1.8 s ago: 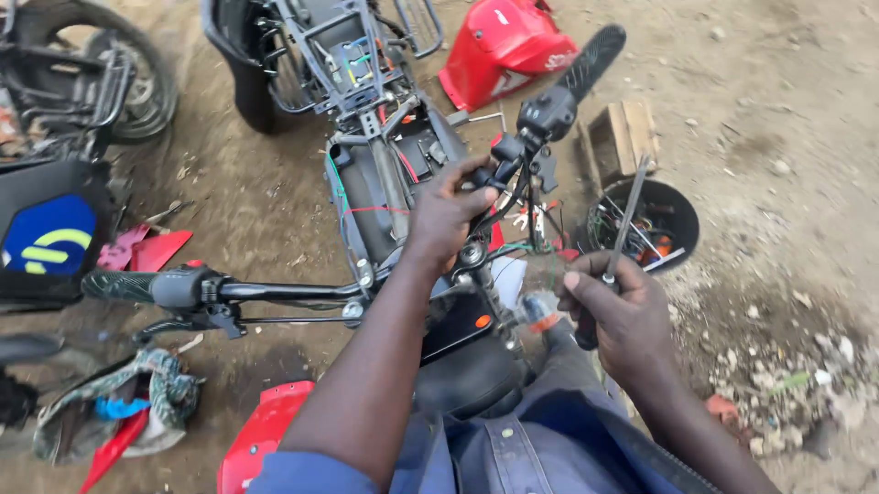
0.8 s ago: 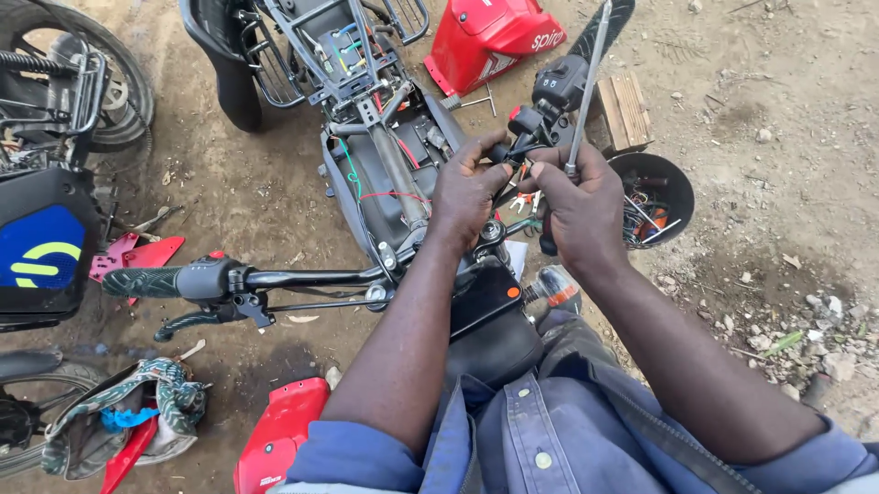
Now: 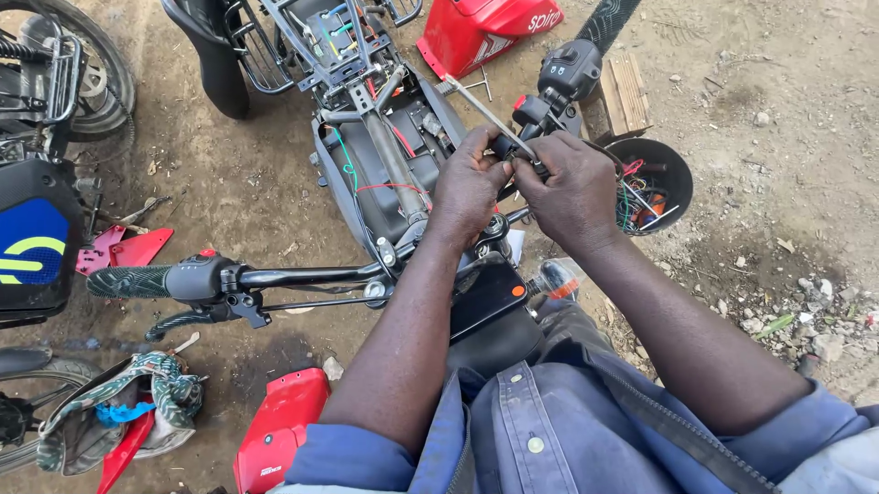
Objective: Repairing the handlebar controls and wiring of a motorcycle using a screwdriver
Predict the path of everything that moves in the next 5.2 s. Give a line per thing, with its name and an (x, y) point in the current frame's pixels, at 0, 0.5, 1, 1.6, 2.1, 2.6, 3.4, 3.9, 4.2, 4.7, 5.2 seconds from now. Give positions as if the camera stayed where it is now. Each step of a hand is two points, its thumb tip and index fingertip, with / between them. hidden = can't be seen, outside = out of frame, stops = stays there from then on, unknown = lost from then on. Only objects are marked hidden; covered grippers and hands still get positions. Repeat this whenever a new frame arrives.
screwdriver with black and red handle: (519, 144) (508, 156) (509, 159) (519, 154) (520, 154) (527, 134) (499, 170) (518, 160) stops

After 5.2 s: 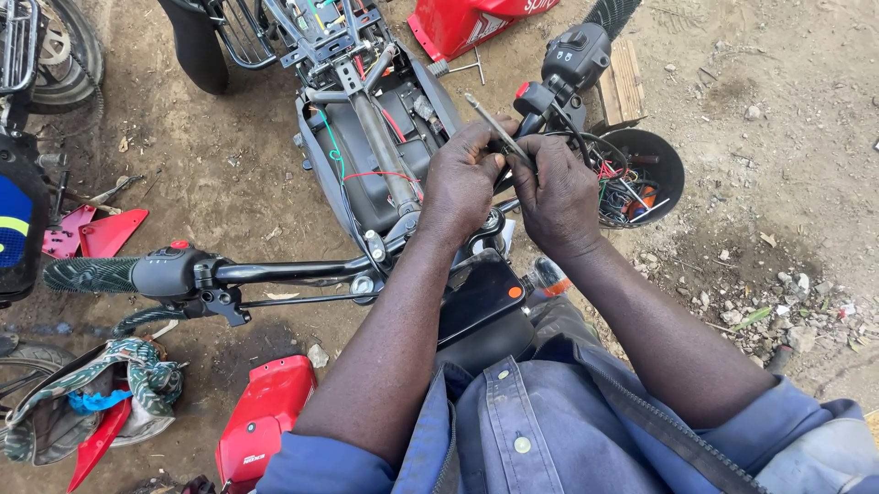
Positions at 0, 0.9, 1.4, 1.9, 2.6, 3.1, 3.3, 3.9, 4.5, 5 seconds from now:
screwdriver with black and red handle: (519, 152) (545, 134) (619, 231) (613, 228) (614, 220) (606, 235) (601, 238) (600, 243) (596, 245) (591, 248)
right hand: (514, 154)/(518, 152) (530, 162)/(539, 146) (649, 328)/(639, 251) (660, 276)/(653, 232) (660, 252)/(640, 231) (659, 278)/(637, 259) (647, 290)/(632, 265) (655, 264)/(640, 268) (634, 279)/(628, 280) (617, 287)/(615, 281)

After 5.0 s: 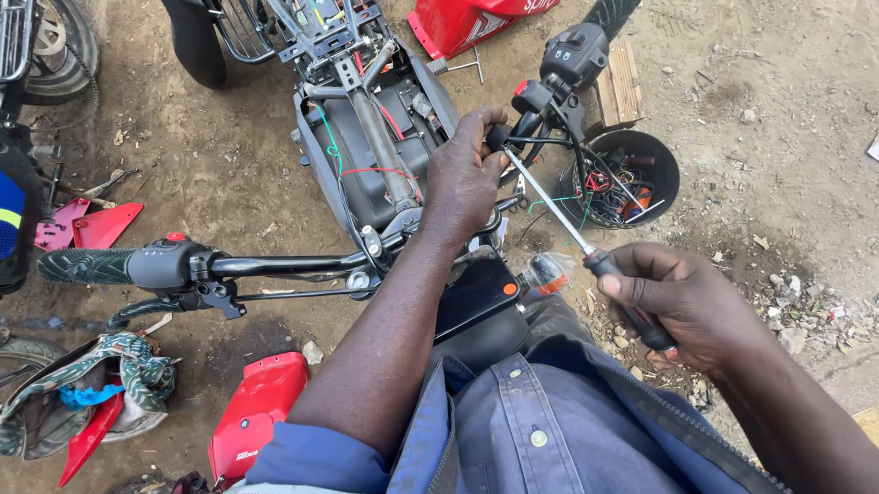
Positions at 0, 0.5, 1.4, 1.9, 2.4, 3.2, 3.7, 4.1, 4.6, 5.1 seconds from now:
screwdriver with black and red handle: (582, 244) (585, 244) (596, 233) (614, 261) (648, 236) (614, 226) (615, 227) (604, 229) (612, 221) (631, 221)
left hand: (502, 162)/(505, 116) (503, 161)/(507, 117) (511, 150)/(513, 103) (517, 150)/(516, 101) (530, 146)/(515, 105) (532, 146)/(513, 112) (536, 144)/(515, 113) (536, 144)/(515, 112) (531, 150)/(514, 113) (530, 148)/(514, 115)
right hand: (607, 283)/(605, 278) (610, 280)/(589, 267) (610, 278)/(599, 228) (664, 324)/(630, 272) (678, 314)/(688, 256) (650, 295)/(656, 242) (650, 294)/(657, 242) (659, 274)/(632, 260) (655, 272)/(654, 234) (670, 276)/(680, 240)

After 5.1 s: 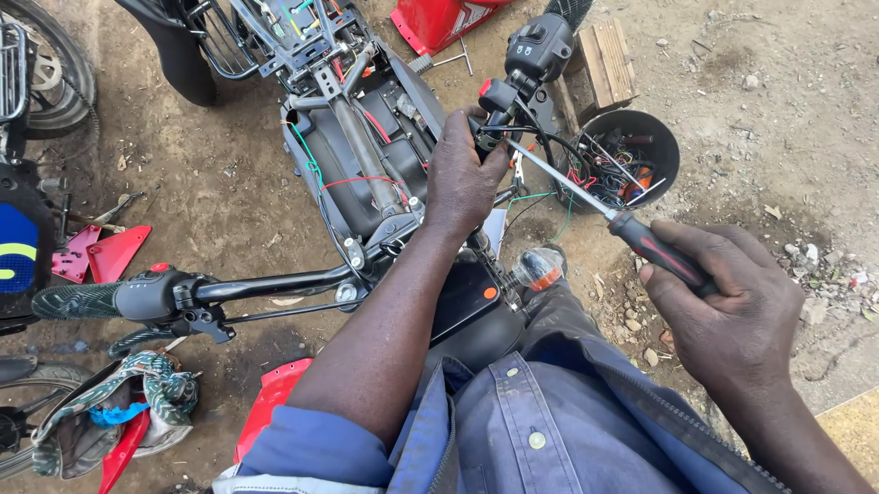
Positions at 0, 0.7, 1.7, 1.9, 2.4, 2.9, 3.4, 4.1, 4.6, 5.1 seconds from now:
screwdriver with black and red handle: (608, 214) (599, 222) (595, 230) (603, 221) (596, 224) (601, 220) (600, 218) (604, 221) (604, 220) (601, 212)
right hand: (652, 269)/(660, 231) (648, 262)/(645, 243) (646, 260)/(628, 253) (632, 275)/(638, 249) (637, 276)/(639, 249) (647, 255)/(628, 240) (634, 253)/(622, 229) (650, 252)/(635, 235) (641, 252)/(631, 226) (636, 249)/(625, 220)

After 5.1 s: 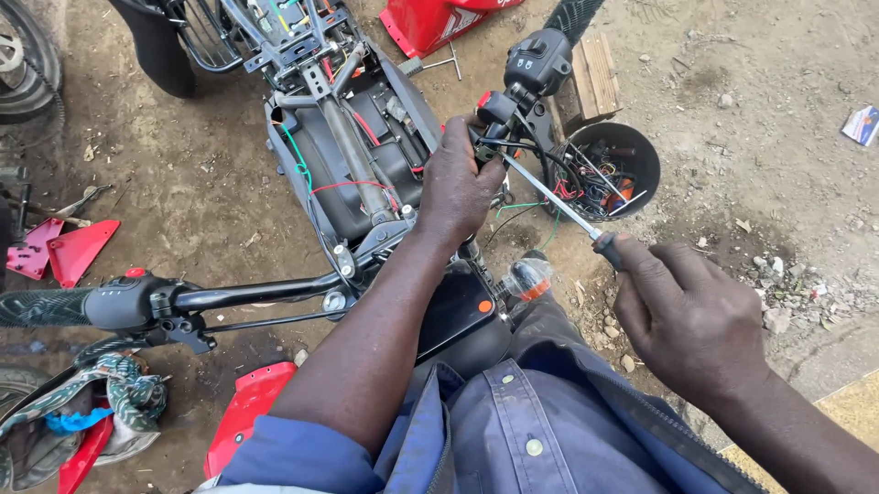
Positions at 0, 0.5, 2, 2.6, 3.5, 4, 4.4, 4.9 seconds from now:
screwdriver with black and red handle: (593, 232) (597, 230) (589, 234) (589, 237) (586, 233) (591, 234) (598, 267) (595, 289)
right hand: (626, 270)/(616, 240) (634, 270)/(622, 238) (635, 266)/(620, 249) (624, 275)/(614, 241) (612, 282)/(597, 232) (620, 275)/(602, 228) (628, 315)/(609, 261) (622, 339)/(603, 287)

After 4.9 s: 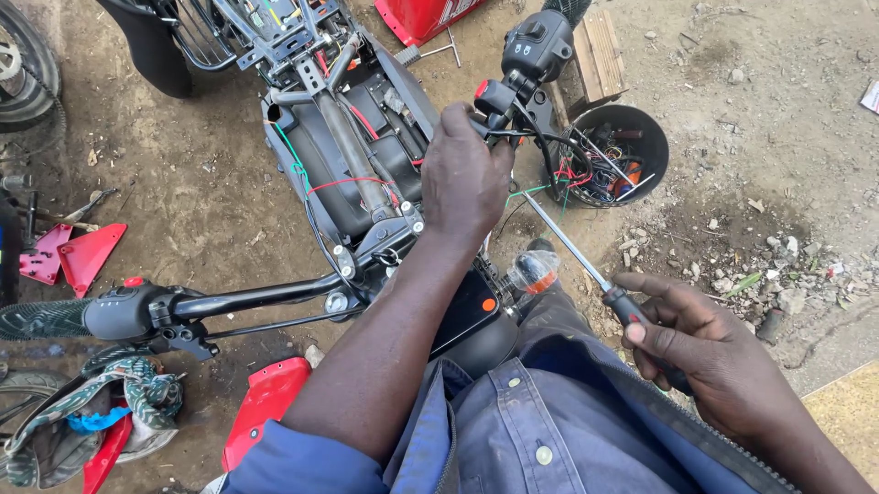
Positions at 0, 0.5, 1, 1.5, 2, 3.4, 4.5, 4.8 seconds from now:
screwdriver with black and red handle: (602, 283) (591, 290) (599, 279) (588, 280) (606, 269) (615, 207) (595, 206) (593, 201)
left hand: (506, 140)/(471, 115) (506, 134)/(475, 113) (508, 140)/(486, 131) (510, 137)/(482, 111) (515, 133)/(482, 111) (511, 144)/(482, 109) (513, 143)/(486, 116) (514, 144)/(486, 117)
right hand: (631, 334)/(611, 281) (615, 336)/(601, 286) (623, 327)/(607, 277) (617, 338)/(606, 280) (638, 342)/(634, 285) (648, 252)/(654, 209) (654, 245)/(658, 204) (658, 233)/(661, 211)

